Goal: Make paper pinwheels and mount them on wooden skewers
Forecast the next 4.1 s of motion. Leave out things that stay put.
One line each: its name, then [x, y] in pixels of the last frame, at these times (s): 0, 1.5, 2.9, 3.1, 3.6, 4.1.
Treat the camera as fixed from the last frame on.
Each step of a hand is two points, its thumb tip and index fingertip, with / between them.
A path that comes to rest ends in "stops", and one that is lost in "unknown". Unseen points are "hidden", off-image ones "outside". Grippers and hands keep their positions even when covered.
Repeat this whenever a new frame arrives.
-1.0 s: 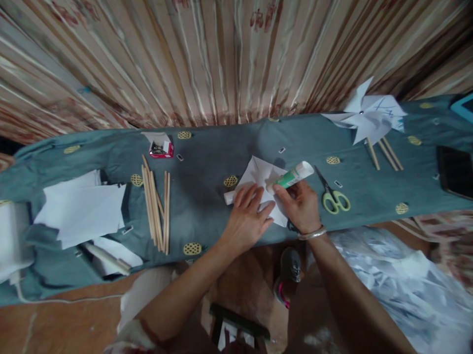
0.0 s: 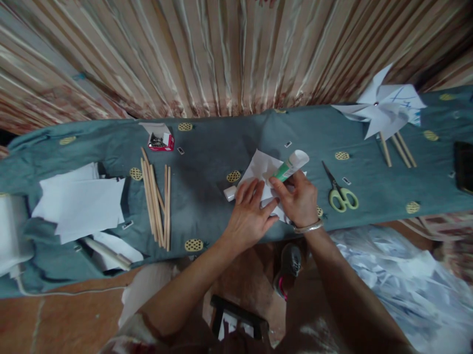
green and white glue stick: [287, 169] [289, 179] [287, 171] [285, 171] [283, 174] [287, 177]
right hand: [271, 178]/[278, 180] [275, 190]/[282, 187] [271, 182]/[279, 179] [270, 182]/[278, 180] [268, 186]/[276, 182] [272, 190]/[279, 186]

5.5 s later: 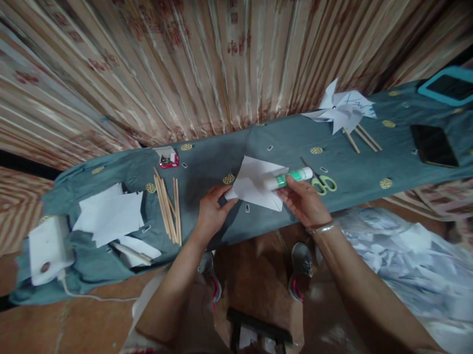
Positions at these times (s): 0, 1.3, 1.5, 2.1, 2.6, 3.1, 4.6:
white paper square (pinwheel): [259, 183] [259, 183] [259, 183] [259, 183] [259, 183] [260, 182] [263, 196]
green and white glue stick: [288, 179] [270, 186] [269, 186] [259, 193] [222, 186] [208, 186] [208, 186]
white glue stick cap: [230, 196] [239, 188] [239, 189] [238, 197] [205, 197] [195, 196] [195, 196]
left hand: [236, 199]/[234, 188] [242, 190]/[237, 184] [242, 191]/[237, 185] [245, 203]/[238, 192] [220, 196]/[216, 188] [240, 205]/[239, 192] [262, 221]/[265, 218]
right hand: [287, 177]/[286, 180] [275, 187]/[276, 186] [274, 187]/[273, 186] [263, 192]/[262, 192] [254, 196]/[253, 190] [284, 203]/[273, 193] [274, 215]/[271, 215]

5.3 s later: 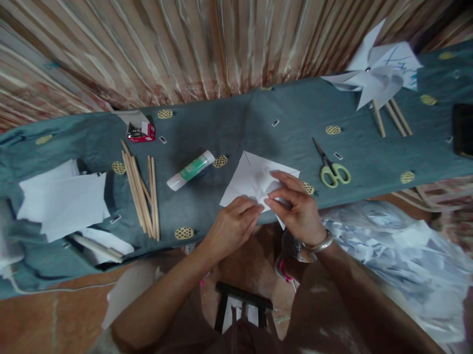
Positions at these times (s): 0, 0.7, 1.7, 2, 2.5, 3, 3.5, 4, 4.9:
white paper square (pinwheel): [259, 186] [258, 186] [258, 186] [258, 185] [257, 184] [259, 185] [254, 180] [257, 182] [271, 198]
left hand: [258, 216]/[265, 210] [257, 214]/[263, 208] [256, 214]/[263, 208] [257, 214]/[262, 209] [258, 214]/[261, 210] [258, 215]/[261, 210] [238, 199]/[247, 194] [263, 214]/[262, 208] [264, 226]/[265, 224]
right hand: [268, 200]/[267, 201] [265, 197]/[267, 199] [266, 198]/[260, 193] [266, 201]/[255, 193] [268, 204]/[254, 192] [287, 193]/[276, 173] [290, 192]/[283, 179] [287, 205]/[281, 191] [294, 217]/[290, 212]

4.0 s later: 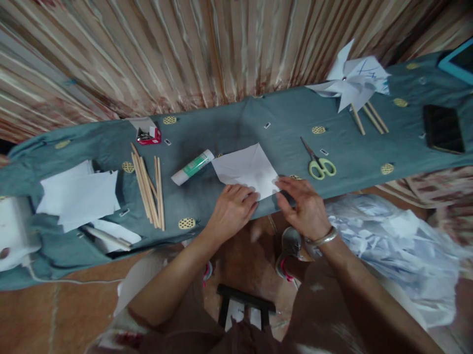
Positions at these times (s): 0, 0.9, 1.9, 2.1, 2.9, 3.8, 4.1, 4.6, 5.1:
white paper square (pinwheel): [251, 174] [263, 186] [261, 183] [261, 184] [261, 183] [261, 182] [261, 182] stops
left hand: [258, 203]/[258, 198] [259, 213]/[260, 212] [261, 215]/[267, 208] [261, 215]/[267, 207] [260, 216]/[267, 209] [260, 216]/[264, 211] [261, 217]/[263, 210] [262, 218]/[264, 211] [259, 211]/[260, 208]
right hand: [279, 194]/[273, 183] [285, 203]/[281, 199] [270, 192]/[268, 194] [270, 192]/[268, 194] [268, 193]/[261, 191] [269, 204]/[257, 191] [269, 207]/[256, 189] [269, 208]/[257, 188] [274, 212]/[266, 183]

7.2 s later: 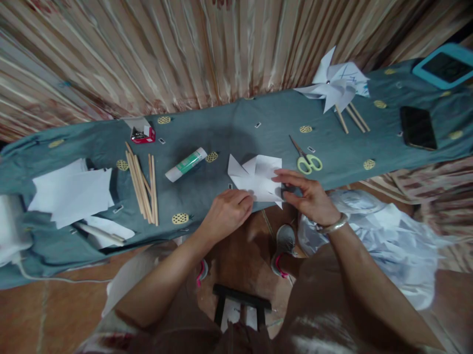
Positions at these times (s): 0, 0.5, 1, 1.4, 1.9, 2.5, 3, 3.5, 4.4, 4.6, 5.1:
right hand: [283, 191]/[272, 181] [271, 191]/[264, 191] [259, 184]/[259, 185] [257, 184]/[257, 185] [257, 185]/[258, 185] [257, 185]/[253, 184] [263, 196]/[248, 186] [267, 197]/[251, 182] [257, 199]/[246, 180] [257, 199]/[247, 180] [273, 196]/[269, 166]

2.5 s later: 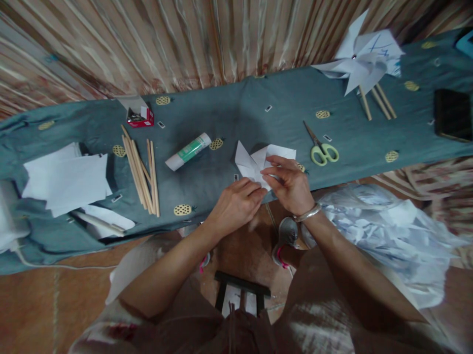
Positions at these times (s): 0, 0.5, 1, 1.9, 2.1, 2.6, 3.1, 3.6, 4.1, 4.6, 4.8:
white paper square (pinwheel): [262, 170] [261, 170] [263, 168] [262, 167] [262, 166] [263, 165] [255, 162] [254, 166] stops
left hand: [264, 198]/[265, 195] [262, 198]/[265, 195] [263, 197]/[266, 189] [261, 198]/[263, 192] [260, 199]/[262, 193] [254, 190]/[260, 186] [236, 181]/[247, 173] [237, 176]/[246, 166] [239, 174]/[242, 174] [241, 168]/[242, 170] [240, 167]/[241, 170]
right hand: [265, 176]/[260, 175] [271, 188]/[255, 176] [275, 189]/[259, 173] [264, 191]/[253, 171] [264, 191]/[255, 170] [281, 188]/[279, 155] [281, 175]/[283, 150] [285, 170]/[284, 154] [287, 169]/[282, 156] [271, 181]/[258, 174] [271, 182]/[258, 174]

